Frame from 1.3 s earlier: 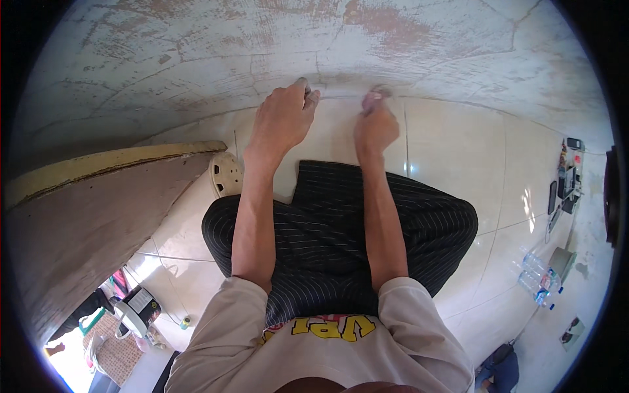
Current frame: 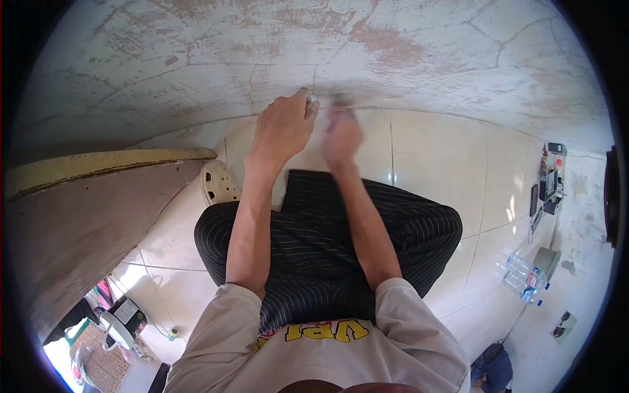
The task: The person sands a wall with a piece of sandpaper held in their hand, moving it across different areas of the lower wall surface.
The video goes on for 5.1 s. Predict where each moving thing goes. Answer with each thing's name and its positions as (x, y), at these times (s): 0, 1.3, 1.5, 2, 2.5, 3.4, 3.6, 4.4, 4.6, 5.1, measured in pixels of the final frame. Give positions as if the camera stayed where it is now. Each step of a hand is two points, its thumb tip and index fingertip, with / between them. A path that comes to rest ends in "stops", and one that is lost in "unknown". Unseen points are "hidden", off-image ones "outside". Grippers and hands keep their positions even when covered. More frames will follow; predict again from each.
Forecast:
reddish-brown piece of sandpaper: (339, 106) (371, 107) (375, 108) (398, 109) (368, 110) (364, 108) (383, 111) (369, 109) (396, 111) (384, 110)
left hand: (317, 102)/(302, 105) (313, 102)/(301, 106) (314, 101)/(302, 103) (318, 101)/(306, 106) (319, 103)/(305, 106) (322, 112)/(309, 116) (324, 115)/(309, 119) unknown
right hand: (332, 113)/(332, 108) (370, 111)/(372, 102) (374, 107)/(375, 100) (398, 100)/(393, 100) (388, 100)/(376, 102) (381, 97)/(369, 99) (393, 101)/(378, 101) (383, 98)/(370, 100) (410, 103)/(399, 100) (407, 102)/(397, 99)

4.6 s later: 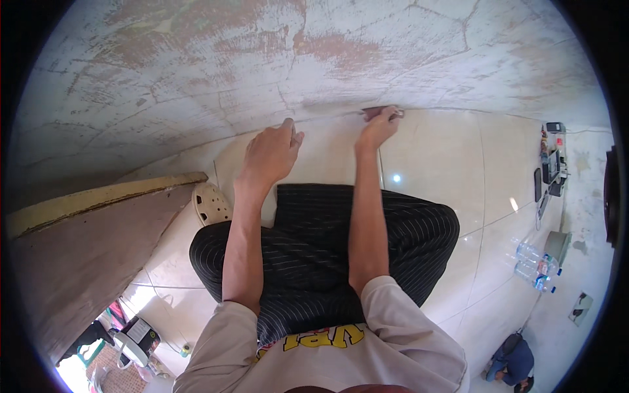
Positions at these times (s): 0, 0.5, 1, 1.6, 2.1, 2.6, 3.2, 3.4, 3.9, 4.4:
reddish-brown piece of sandpaper: (379, 113) (366, 113) (379, 109) (347, 112) (364, 118) (441, 141) (431, 156) (421, 141) (371, 154) (356, 158)
left hand: (300, 133)/(286, 137) (301, 137)/(289, 140) (302, 139)/(290, 138) (306, 140)/(293, 140) (304, 136)/(292, 136) (305, 137)/(292, 138) (314, 139)/(301, 137) (362, 142)/(355, 140) (363, 146)/(358, 140) (352, 144)/(350, 142)
right hand: (393, 102)/(381, 101) (388, 102)/(378, 100) (396, 99)/(384, 99) (359, 99)/(342, 107) (379, 108)/(374, 105) (443, 128)/(450, 123) (433, 146)/(438, 143) (427, 134)/(429, 126) (381, 138)/(381, 136) (369, 148)/(368, 145)

